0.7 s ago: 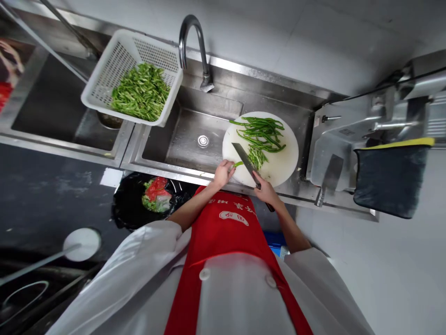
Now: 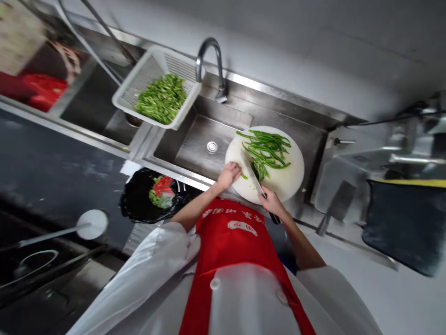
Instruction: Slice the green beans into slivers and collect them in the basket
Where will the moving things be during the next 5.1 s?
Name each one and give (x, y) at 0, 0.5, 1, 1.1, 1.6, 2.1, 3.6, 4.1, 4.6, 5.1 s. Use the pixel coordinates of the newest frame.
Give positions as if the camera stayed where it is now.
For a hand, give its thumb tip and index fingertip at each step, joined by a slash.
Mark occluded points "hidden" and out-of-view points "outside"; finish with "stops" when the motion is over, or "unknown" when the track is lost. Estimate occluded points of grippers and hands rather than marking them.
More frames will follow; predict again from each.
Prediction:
steel cleaver with black handle: (252, 173) (248, 171) (243, 165) (243, 164) (246, 163) (247, 169) (239, 181) (246, 180) (247, 180) (242, 176)
long green bean: hidden hidden hidden hidden hidden hidden hidden hidden (236, 166) (247, 176)
left hand: (241, 172)/(241, 171) (243, 175)/(244, 174) (241, 175)/(245, 174) (241, 174)/(245, 174) (238, 169)/(240, 169) (242, 176)/(245, 175) (248, 155)/(250, 156) unknown
right hand: (261, 194)/(258, 188) (259, 193)/(260, 193) (254, 188)/(255, 189) (253, 187)/(255, 189) (255, 185)/(256, 186) (258, 189)/(259, 190) (252, 197)/(252, 199) (258, 197)/(257, 200) (251, 208)/(257, 192) (242, 205)/(247, 191)

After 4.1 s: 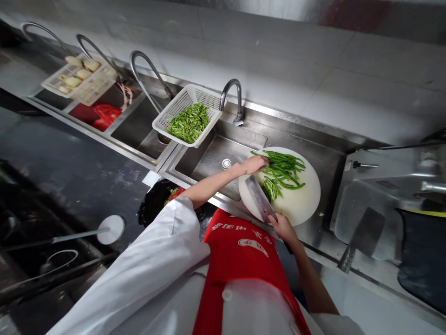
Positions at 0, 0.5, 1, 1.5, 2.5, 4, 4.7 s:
steel cleaver with black handle: (259, 197) (259, 198) (255, 193) (259, 192) (265, 195) (257, 184) (264, 186)
long green bean: hidden (249, 183) (259, 193) (259, 193) (252, 185) (252, 183) (254, 187)
right hand: (270, 216)/(269, 219) (262, 227)/(269, 210) (254, 223)/(259, 209) (258, 222)/(265, 208) (270, 221)/(271, 213) (265, 206)/(266, 210) (273, 209)/(274, 212)

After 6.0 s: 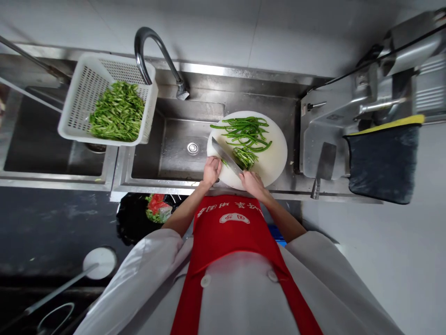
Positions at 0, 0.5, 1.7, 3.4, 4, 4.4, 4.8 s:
steel cleaver with black handle: (226, 155) (221, 164) (229, 169) (243, 164) (234, 166) (237, 166) (239, 163)
long curved green bean: (263, 149) (263, 148) (219, 169) (224, 169) (218, 172) (231, 171) (226, 166)
left hand: (221, 161)/(222, 162) (260, 147)/(259, 153) (214, 169)/(216, 165) (219, 169)/(224, 169) (210, 167)/(213, 171) (223, 167)/(225, 171) (233, 171)/(234, 171)
right hand: (241, 176)/(243, 178) (238, 184)/(239, 185) (238, 197)/(242, 179) (244, 195)/(248, 178) (244, 193)/(239, 180) (248, 190)/(244, 183) (252, 182)/(253, 183)

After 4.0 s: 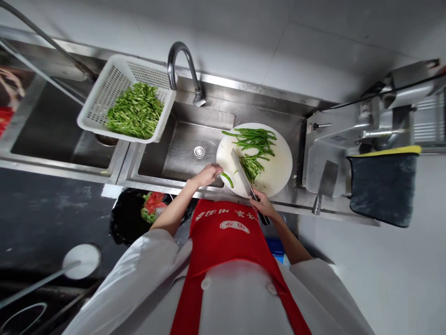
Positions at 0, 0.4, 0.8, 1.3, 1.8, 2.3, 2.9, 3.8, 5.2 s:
steel cleaver with black handle: (241, 172) (244, 173) (245, 170) (238, 164) (239, 167) (245, 170) (236, 162) (232, 162) (235, 178)
long curved green bean: (226, 177) (237, 177) (233, 172) (232, 170) (230, 172) (231, 169) (228, 168) (228, 167) hidden
left hand: (219, 171)/(220, 176) (230, 173)/(231, 177) (239, 177)/(240, 177) (239, 177)/(241, 176) (239, 177)/(240, 175) (238, 175)/(239, 174) (235, 174)/(237, 174) (229, 171)/(231, 170) (252, 155)/(254, 154)
right hand: (249, 200)/(245, 186) (253, 197)/(249, 190) (257, 190)/(258, 191) (252, 190)/(252, 188) (250, 187)/(251, 185) (259, 191)/(260, 192) (250, 184)/(251, 183) (247, 180)/(248, 181) (247, 193)/(247, 193)

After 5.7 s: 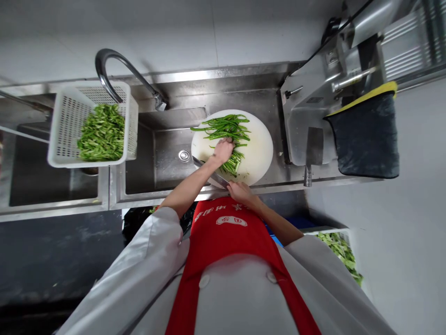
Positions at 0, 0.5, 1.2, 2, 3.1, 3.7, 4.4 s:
steel cleaver with black handle: (213, 174) (214, 174) (224, 166) (218, 168) (215, 164) (217, 174) (225, 170)
long green bean: hidden (224, 141) (215, 172) (212, 166) (207, 165) hidden hidden
long green bean: hidden hidden (237, 145) (237, 145) (237, 145) (242, 141) (216, 173)
left hand: (230, 148)/(232, 150) (224, 147)/(226, 150) (212, 175)/(215, 173) (215, 172)/(218, 170) (211, 171)/(215, 170) (241, 146)/(244, 149) (217, 175)/(220, 173)
right hand: (228, 186)/(230, 187) (229, 186)/(230, 187) (240, 182)/(243, 184) (234, 183)/(238, 184) (233, 180)/(237, 182) (234, 189)/(238, 189) (241, 188)/(245, 189)

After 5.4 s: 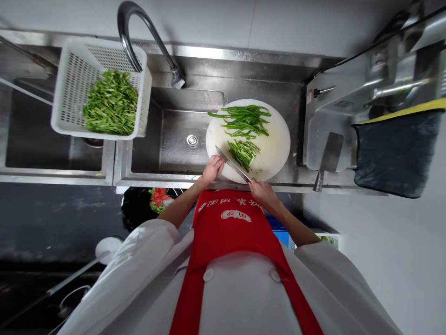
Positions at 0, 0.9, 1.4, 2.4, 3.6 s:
long green bean: (222, 159) (216, 161) (215, 162) (210, 156) hidden
left hand: (224, 164)/(227, 162) (220, 165)/(223, 163) (217, 165)/(219, 164) (208, 160)/(209, 159) (245, 136)/(247, 139)

